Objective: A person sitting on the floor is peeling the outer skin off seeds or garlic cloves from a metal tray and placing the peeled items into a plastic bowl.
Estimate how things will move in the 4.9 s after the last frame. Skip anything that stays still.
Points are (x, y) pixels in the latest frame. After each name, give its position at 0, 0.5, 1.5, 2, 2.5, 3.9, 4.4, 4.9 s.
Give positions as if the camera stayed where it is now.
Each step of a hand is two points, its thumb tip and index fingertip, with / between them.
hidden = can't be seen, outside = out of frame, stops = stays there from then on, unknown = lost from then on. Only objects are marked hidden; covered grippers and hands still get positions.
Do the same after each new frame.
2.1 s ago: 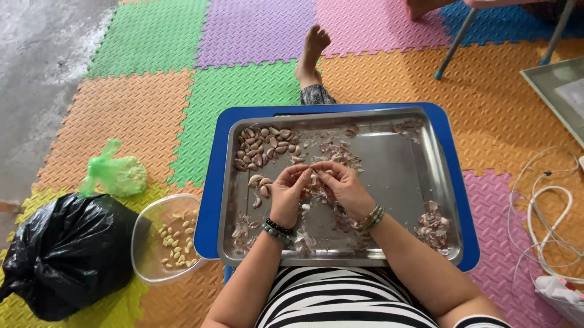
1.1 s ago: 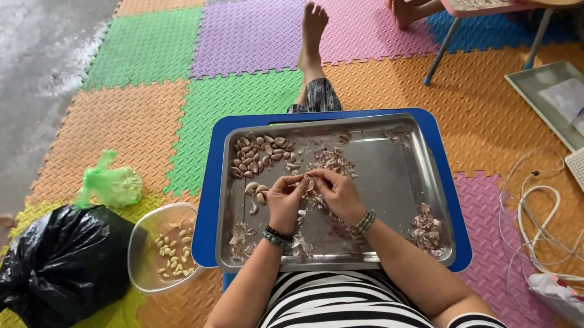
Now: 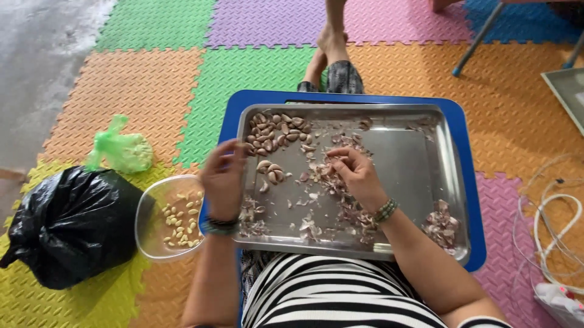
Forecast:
garlic clove: hidden hidden (317, 147) (323, 156) (302, 142) (321, 158) stops
left hand: (242, 152)/(238, 146) (230, 183)/(228, 174) (319, 153)/(319, 151) (316, 153)/(320, 150) (296, 143)/(304, 141) (317, 156)/(319, 158) (317, 155)/(321, 158) (324, 158)/(325, 159)
right hand: (333, 161)/(327, 154) (333, 159)/(328, 154) (334, 153)/(333, 153) (335, 159)/(332, 158) (331, 176)/(335, 170) (327, 163)/(322, 156) (331, 163)/(326, 155) (331, 160)/(326, 156)

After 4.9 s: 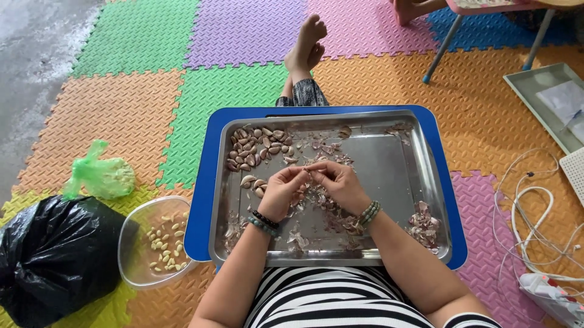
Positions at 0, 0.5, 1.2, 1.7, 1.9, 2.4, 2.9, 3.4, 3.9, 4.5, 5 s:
left hand: (307, 171)/(308, 172) (305, 171)/(306, 168) (295, 167)/(297, 163) (302, 171)/(301, 166) (303, 172)/(303, 168) (307, 173)/(305, 168) (307, 175)/(307, 171) (308, 175)/(308, 169) (300, 172)/(301, 165) (303, 172)/(305, 166) (305, 177)/(306, 172)

